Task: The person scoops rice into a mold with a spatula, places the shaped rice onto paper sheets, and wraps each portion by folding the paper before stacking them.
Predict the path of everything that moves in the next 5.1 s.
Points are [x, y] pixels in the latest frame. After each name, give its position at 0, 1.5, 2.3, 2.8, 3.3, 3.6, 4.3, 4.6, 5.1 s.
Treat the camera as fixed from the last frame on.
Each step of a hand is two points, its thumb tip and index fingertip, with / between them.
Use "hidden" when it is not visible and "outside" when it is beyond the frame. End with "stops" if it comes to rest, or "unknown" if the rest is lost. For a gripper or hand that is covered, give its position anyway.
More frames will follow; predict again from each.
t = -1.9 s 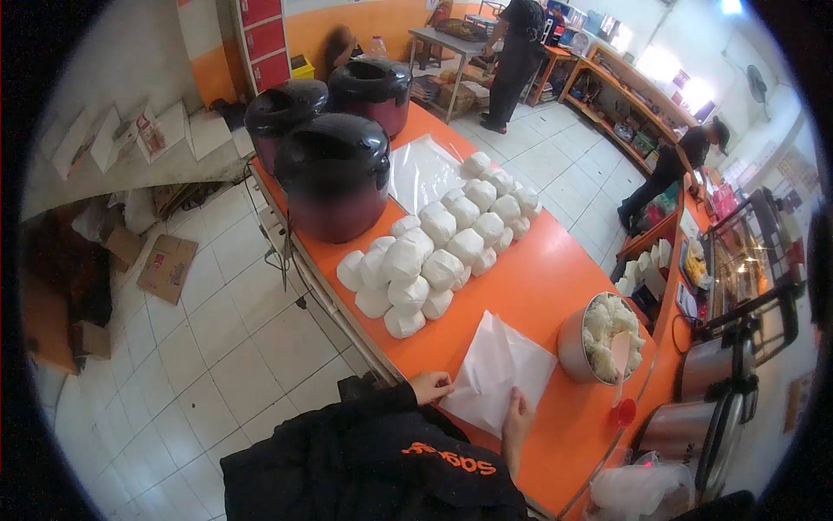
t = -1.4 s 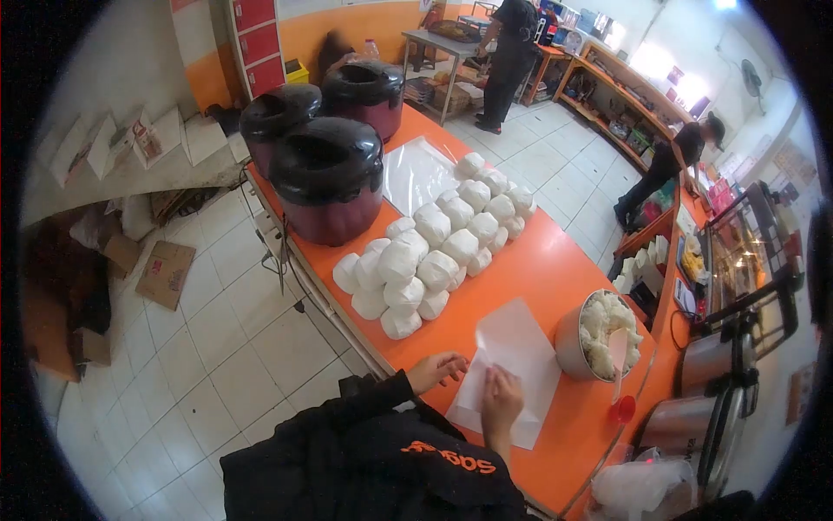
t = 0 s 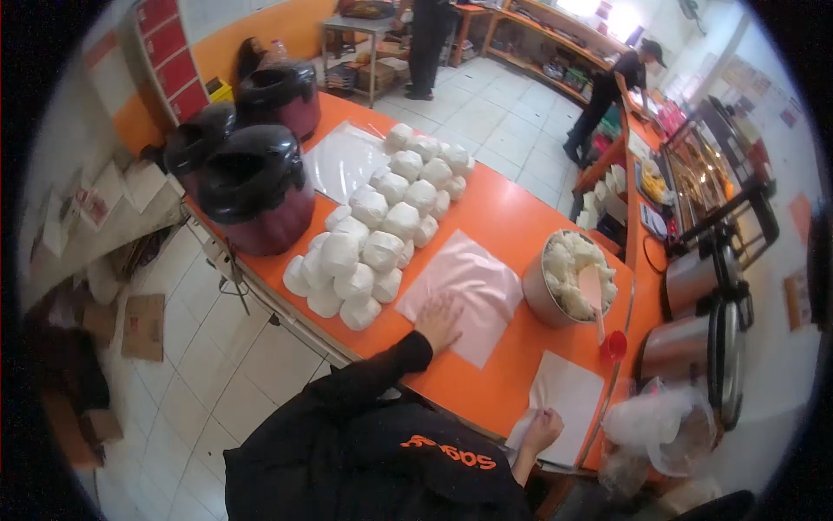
white wrapping paper sheet: [462, 294] [469, 264] stops
white wrapping paper sheet: hidden [522, 384] [506, 381] [499, 375] [492, 369] stops
white wrapping paper sheet: [560, 406] [545, 395] [603, 411] [565, 423] [560, 413] stops
red plastic rice mold: [613, 346] [613, 346] [613, 346] [613, 346] [615, 346] [634, 360] [506, 311] [563, 281] [583, 287]
pink rice spatula: [592, 294] [592, 294] [592, 294] [592, 294] [592, 294] [592, 294] [592, 294] [602, 295] [601, 327]
left hand: [459, 334]/[461, 306] [523, 348]/[520, 352] [496, 332]/[490, 323] [481, 391]/[496, 365] [468, 383]/[479, 361] [469, 382]/[475, 356] [520, 315]/[510, 286] [577, 295]/[571, 261] [594, 298]/[594, 265]
right hand: [541, 412]/[545, 413] [530, 395]/[530, 401] [620, 438]/[612, 438] [541, 417]/[559, 412] [606, 355]/[617, 353] [617, 359]/[632, 358] [604, 326]/[615, 323] [614, 320]/[613, 325] [607, 341]/[612, 354]

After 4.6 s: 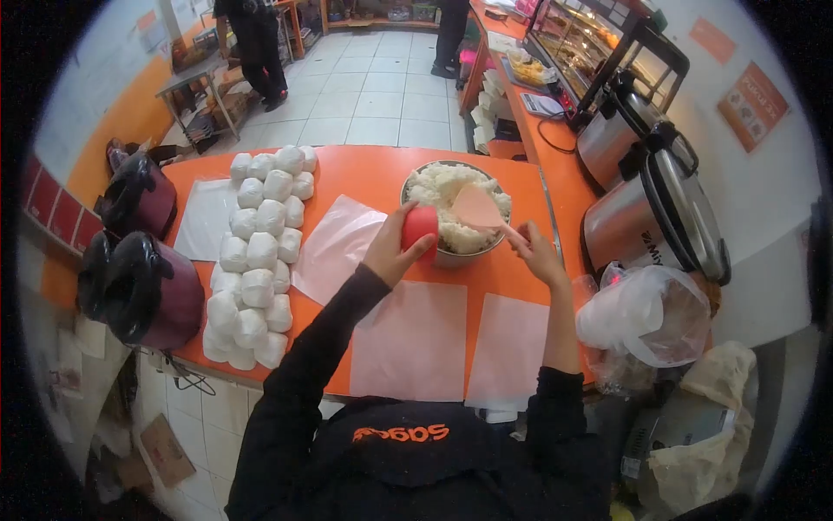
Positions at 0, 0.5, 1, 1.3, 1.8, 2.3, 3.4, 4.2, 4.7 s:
red plastic rice mold: [419, 229] [463, 216] [463, 217] [458, 206] [449, 205] [454, 209] [454, 207] [442, 206] [460, 204]
pink rice spatula: [487, 215] [494, 254] [484, 248] [479, 228] [515, 208] [470, 226] [473, 214] [513, 240] [484, 229]
left hand: [432, 240]/[415, 204] [472, 226]/[457, 190] [473, 225]/[453, 201] [467, 205]/[443, 185] [430, 179]/[457, 180] [437, 188]/[449, 186] [433, 185]/[457, 192] [444, 197]/[430, 187] [466, 206]/[445, 188]
right hand: [514, 235]/[520, 239] [510, 266]/[527, 275] [488, 253]/[501, 266] [477, 237]/[492, 246] [528, 230]/[529, 230] [481, 253]/[480, 233] [496, 232]/[489, 223] [526, 251]/[530, 240] [491, 245]/[495, 230]

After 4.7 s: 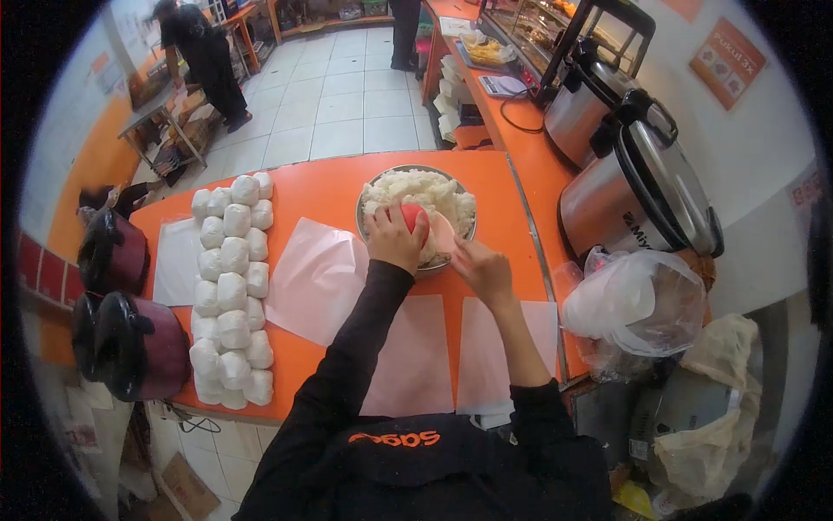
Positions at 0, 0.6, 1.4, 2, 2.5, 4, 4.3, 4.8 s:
pink rice spatula: [446, 238] [463, 259] [437, 245] [476, 209] [455, 231] [472, 227] [432, 232] [455, 208]
molded white rice portion: hidden hidden hidden [425, 209] [427, 208] [404, 214] [407, 220] [404, 222]
left hand: [422, 218]/[398, 202] [429, 223]/[402, 207] [426, 222]/[399, 209] [389, 200]/[407, 193] [393, 203]/[399, 193] [372, 196]/[395, 189] [379, 204]/[393, 196] [376, 198]/[397, 196]
right hand: [455, 255]/[458, 239] [472, 266]/[479, 255] [438, 266]/[442, 252] [496, 235]/[499, 212] [461, 264]/[455, 253] [474, 243]/[466, 230] [445, 259]/[435, 246] [469, 232]/[458, 221]

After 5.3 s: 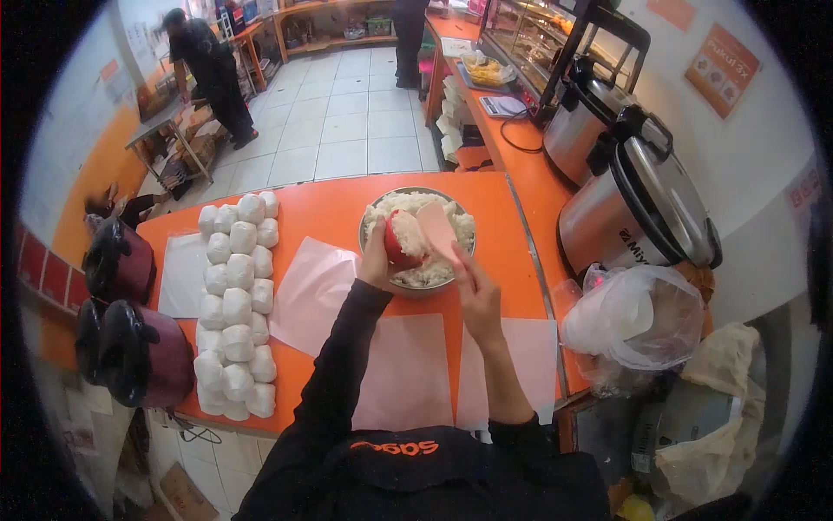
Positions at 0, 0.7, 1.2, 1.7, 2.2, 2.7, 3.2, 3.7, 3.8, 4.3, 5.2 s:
red plastic rice mold: [404, 241] [379, 258] [331, 366] [360, 388] [398, 403] [388, 374] [387, 379] [457, 355] [478, 341] [517, 293] [515, 291]
pink rice spatula: [442, 237] [433, 242] [431, 257] stops
molded white rice portion: [410, 236] [381, 256] [324, 368] [351, 395] [390, 409] [381, 404] [373, 400] [366, 396] stops
left hand: [380, 216]/[403, 216] [347, 241]/[375, 232] [303, 359]/[319, 346] [320, 395]/[339, 377] [362, 398]/[377, 380] [378, 423]/[357, 387] [379, 425]/[354, 387] [369, 425]/[353, 397] [365, 427]/[350, 400] [347, 381]/[331, 357] [343, 413]/[330, 394]
right hand: [451, 269]/[449, 249] [446, 271]/[445, 255] [450, 275]/[454, 260] [388, 381]/[383, 380] [417, 385]/[387, 383] [383, 386]/[393, 358] [379, 393]/[384, 364] [456, 361]/[481, 347] [471, 348]/[491, 344] [508, 296]/[523, 295] [521, 413]/[530, 416]

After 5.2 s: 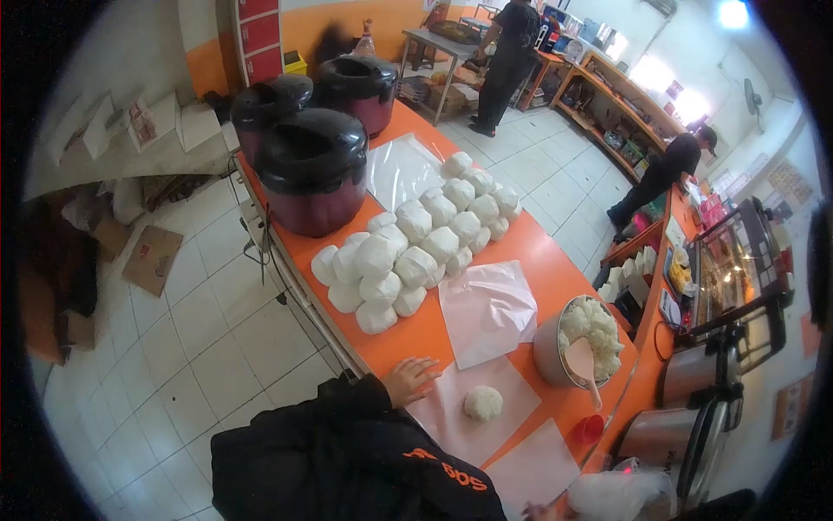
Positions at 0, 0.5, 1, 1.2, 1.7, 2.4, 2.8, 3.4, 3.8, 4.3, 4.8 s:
left hand: [428, 392]/[439, 373] [436, 400]/[449, 382] [435, 402]/[448, 381] [434, 400]/[449, 377] [431, 396]/[439, 366] [424, 406]/[442, 400] [425, 408]/[427, 406] [402, 407]/[408, 407] [435, 379]/[431, 381] [442, 411]/[454, 403] [441, 434]/[467, 425]

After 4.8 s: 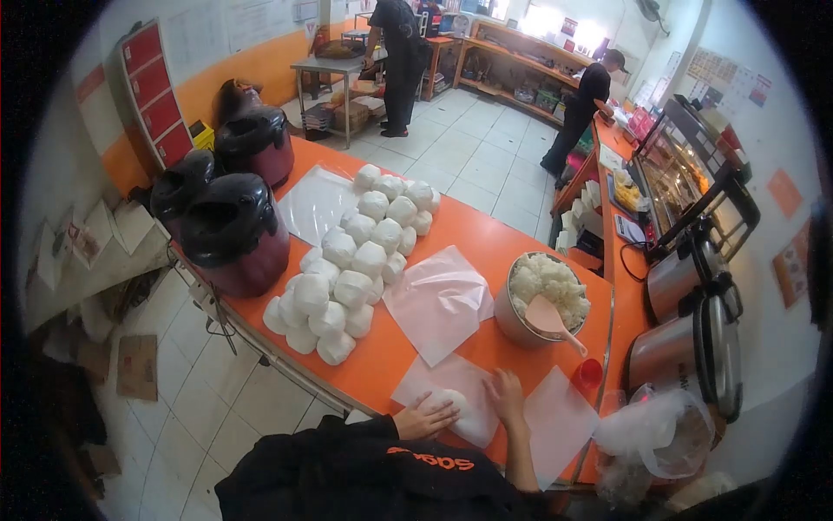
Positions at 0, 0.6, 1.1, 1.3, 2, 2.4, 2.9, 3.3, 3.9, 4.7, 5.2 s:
white wrapping paper sheet: [452, 397] [451, 398] [448, 401] [445, 399] [442, 400] [443, 402] [450, 406] [436, 405] [440, 405] stops
left hand: [438, 433]/[457, 417] [438, 432]/[456, 416] [437, 429]/[454, 416] [437, 428]/[453, 417] [433, 419]/[446, 415] [431, 420]/[442, 413] [444, 386]/[457, 375] [405, 377]/[412, 379] [422, 420]/[439, 409] [421, 413]/[436, 406] [416, 416]/[434, 407]
right hand: [486, 384]/[494, 373] [468, 376]/[477, 370] [469, 378]/[468, 373] [469, 384]/[466, 382] [458, 417]/[456, 410] [449, 428]/[450, 417] [450, 428]/[450, 415] [450, 427]/[445, 408] [447, 430]/[448, 409] [470, 440]/[472, 433] [446, 447]/[464, 419]

